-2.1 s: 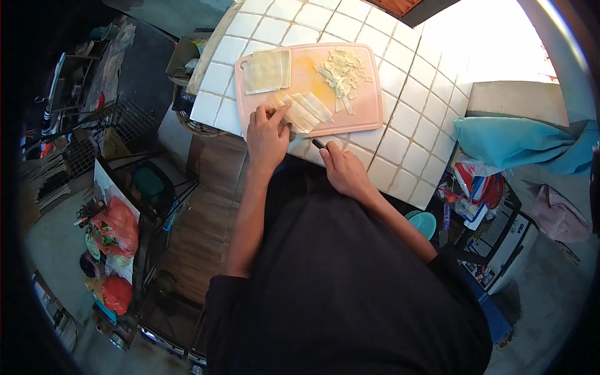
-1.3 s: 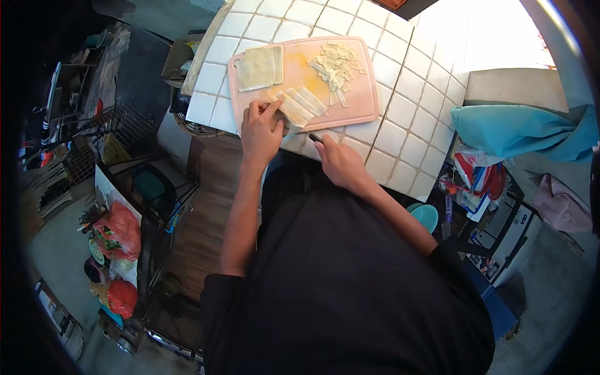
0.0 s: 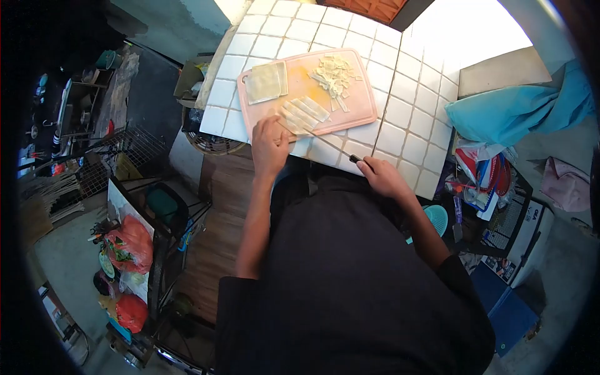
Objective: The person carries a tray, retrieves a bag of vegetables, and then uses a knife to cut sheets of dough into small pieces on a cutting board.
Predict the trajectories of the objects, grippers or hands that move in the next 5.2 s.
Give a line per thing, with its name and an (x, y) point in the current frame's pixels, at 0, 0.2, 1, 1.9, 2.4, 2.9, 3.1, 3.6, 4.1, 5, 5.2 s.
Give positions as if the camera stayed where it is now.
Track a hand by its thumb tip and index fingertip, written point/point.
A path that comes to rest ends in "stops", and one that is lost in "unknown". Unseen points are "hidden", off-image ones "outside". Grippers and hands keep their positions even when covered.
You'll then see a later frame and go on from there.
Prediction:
black-handled kitchen knife: (336, 148) (340, 130) (329, 98) (302, 101) (305, 89) (321, 93) (309, 109) (301, 98) (353, 115) (313, 124) (317, 129)
pale dough strip: (317, 108) (317, 108) (317, 108) (317, 108) (317, 108) (317, 108) (294, 113) (271, 102) (307, 110) stops
pale dough strip: (292, 125) (287, 125) (278, 109) (269, 84) (268, 90) (240, 89) stops
left hand: (286, 132)/(280, 116) (289, 138)/(291, 126) (270, 109)/(272, 109) (274, 85)/(270, 89) (267, 97)/(268, 95) (277, 118)/(284, 105) (282, 118)/(281, 104) (258, 102)/(257, 98) (298, 110)/(299, 102) (302, 112)/(300, 108) (302, 112)/(300, 108)
right hand: (359, 163)/(366, 169) (358, 148)/(361, 161) (330, 129)/(337, 130) (309, 121)/(318, 110) (306, 115)/(312, 114) (319, 122)/(324, 115) (313, 128)/(320, 121) (291, 128)/(291, 125) (335, 139)/(333, 142) (319, 144)/(326, 153) (324, 150)/(330, 159)

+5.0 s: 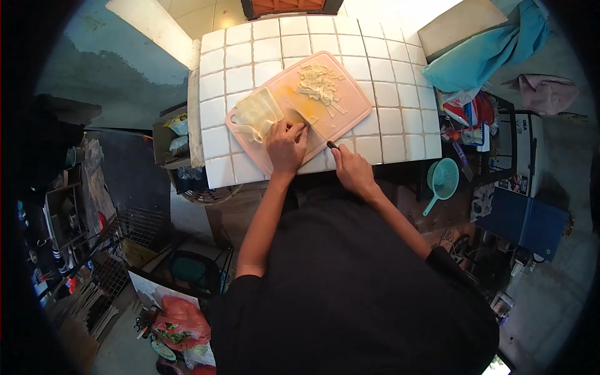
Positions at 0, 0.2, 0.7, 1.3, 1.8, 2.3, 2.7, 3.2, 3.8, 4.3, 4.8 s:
black-handled kitchen knife: (320, 136) (325, 139) (328, 135) (327, 145) (329, 133) (326, 146) (327, 134) (323, 147) (328, 140) (324, 138) (345, 124)
pale dough strip: (302, 127) (302, 127) (302, 127) (302, 127) (302, 127) (302, 127) (302, 127) (302, 127) (302, 127) (277, 127) (296, 121)
left hand: (307, 130)/(303, 126) (307, 130)/(303, 127) (310, 130)/(304, 122) (306, 131)/(302, 128) (310, 132)/(306, 128) (305, 134)/(302, 130) (303, 133)/(298, 129) (301, 134)/(298, 132) (279, 122)/(277, 118) (278, 135)/(272, 135) (298, 123)/(295, 123)
right hand: (335, 153)/(342, 158) (341, 156)/(348, 162) (344, 152)/(347, 160) (342, 160)/(348, 167) (346, 150)/(349, 159) (340, 160)/(346, 165) (342, 150)/(347, 159) (337, 162)/(344, 168) (347, 153)/(350, 163) (342, 153)/(346, 164) (360, 145)/(357, 159)

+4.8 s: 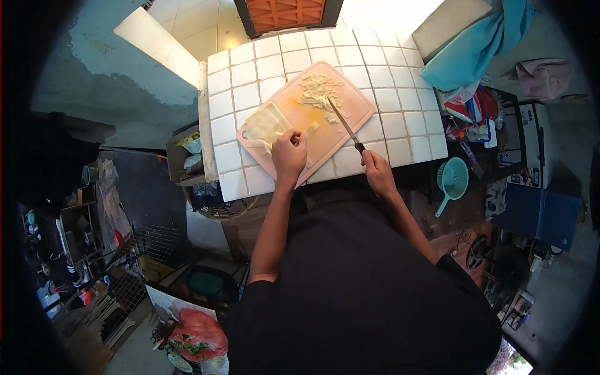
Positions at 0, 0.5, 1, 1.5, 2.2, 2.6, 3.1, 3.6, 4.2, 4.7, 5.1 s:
black-handled kitchen knife: (350, 132) (331, 146) (331, 145) (331, 136) (326, 141) (330, 135) (327, 143) (332, 140) (324, 148) (340, 137) (338, 140)
left hand: (304, 134)/(302, 134) (310, 133)/(305, 128) (307, 136)/(305, 132) (310, 134)/(308, 131) (309, 136)/(305, 133) (312, 133)/(308, 131) (312, 137)/(308, 132) (310, 137)/(307, 132) (305, 142)/(300, 138) (309, 135)/(305, 133) (297, 154)/(302, 141)
right hand: (365, 151)/(364, 165) (347, 158)/(353, 165) (347, 156)/(354, 161) (346, 149)/(354, 155) (340, 154)/(347, 161) (344, 148)/(352, 156) (342, 155)/(348, 164) (348, 154)/(356, 161) (340, 160)/(348, 167) (355, 149)/(359, 158) (356, 152)/(359, 162)

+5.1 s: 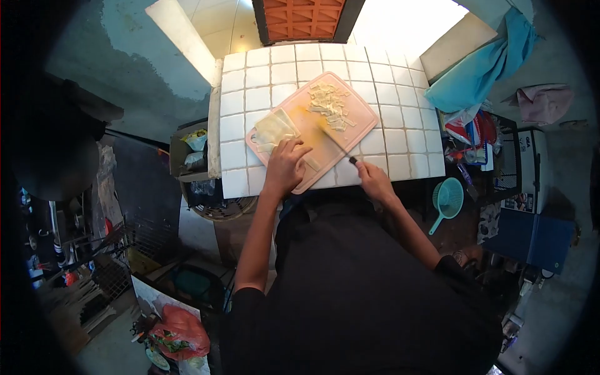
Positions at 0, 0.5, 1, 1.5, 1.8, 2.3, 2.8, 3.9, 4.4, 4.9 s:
black-handled kitchen knife: (342, 150) (347, 146) (334, 162) (339, 154) (342, 147) (334, 160) (343, 146) (338, 142) (349, 139) (352, 138)
pale dough strip: (310, 162) (318, 146) (317, 145) (317, 143) (321, 144) (317, 148) (314, 147) hidden hidden hidden
pale dough strip: (265, 148) (265, 148) (265, 148) (265, 148) (265, 148) (265, 148) (265, 148) (265, 148) (286, 151) (290, 147)
left hand: (302, 158)/(308, 146) (322, 154)/(318, 147) (317, 152)/(314, 148) (319, 151)/(316, 147) (325, 146)/(321, 140) (318, 152)/(314, 147) (320, 150)/(316, 147) (314, 148)/(310, 142) (293, 156)/(284, 148) (296, 147)/(290, 144)
right hand: (358, 163)/(360, 174) (362, 162)/(362, 173) (348, 174)/(354, 181) (353, 170)/(359, 177) (355, 162)/(358, 172) (346, 174)/(353, 181) (356, 161)/(361, 170) (352, 156)/(356, 166) (365, 154)/(368, 164) (369, 151)/(371, 163)

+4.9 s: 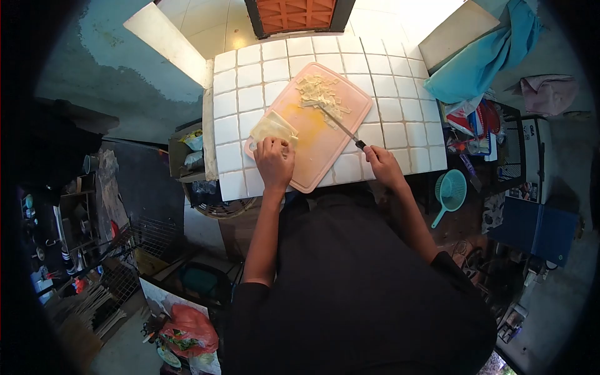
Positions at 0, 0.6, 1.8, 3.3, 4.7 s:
black-handled kitchen knife: (349, 134) (348, 129) (314, 91) (334, 124) (333, 158)
pale dough strip: (285, 147) (307, 122) (310, 137) (311, 140) (308, 145)
left hand: (291, 146)/(285, 143) (311, 125)/(306, 124) (308, 153)/(304, 145) (313, 146)/(304, 138) (311, 151)/(305, 146)
right hand: (366, 148)/(369, 159) (366, 144)/(369, 157) (318, 123)/(328, 127) (349, 141)/(353, 150) (351, 170)/(358, 177)

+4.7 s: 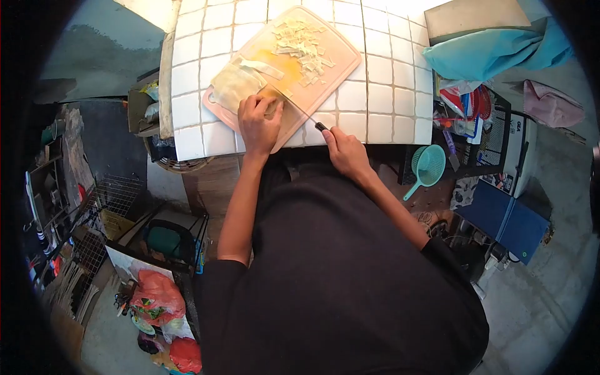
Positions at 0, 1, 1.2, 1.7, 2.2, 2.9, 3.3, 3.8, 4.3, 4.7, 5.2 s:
black-handled kitchen knife: (307, 115) (306, 120) (305, 120) (304, 120) (307, 122) (305, 125) (329, 104) (335, 79) (334, 69) (336, 68) (322, 101)
pale dough strip: (262, 68) (262, 68) (262, 68) (262, 68) (262, 68) (262, 68) (262, 68) (271, 67) (287, 91) (299, 89) (294, 103)
left hand: (280, 105)/(274, 100) (280, 107)/(274, 100) (280, 108)/(274, 101) (279, 108)/(275, 103) (279, 108)/(275, 102) (277, 108)/(272, 102) (294, 80)/(290, 78) (258, 70)/(257, 63) (286, 92)/(279, 97) (296, 93)/(290, 92) (295, 106)/(286, 101)
right hand: (325, 132)/(332, 140) (323, 136)/(331, 144) (321, 137)/(330, 146) (324, 136)/(331, 146) (325, 138)/(333, 149) (323, 141)/(331, 151) (347, 123)/(351, 137) (356, 93)/(364, 102) (359, 78)/(367, 97) (359, 79)/(364, 97) (346, 110)/(353, 116)

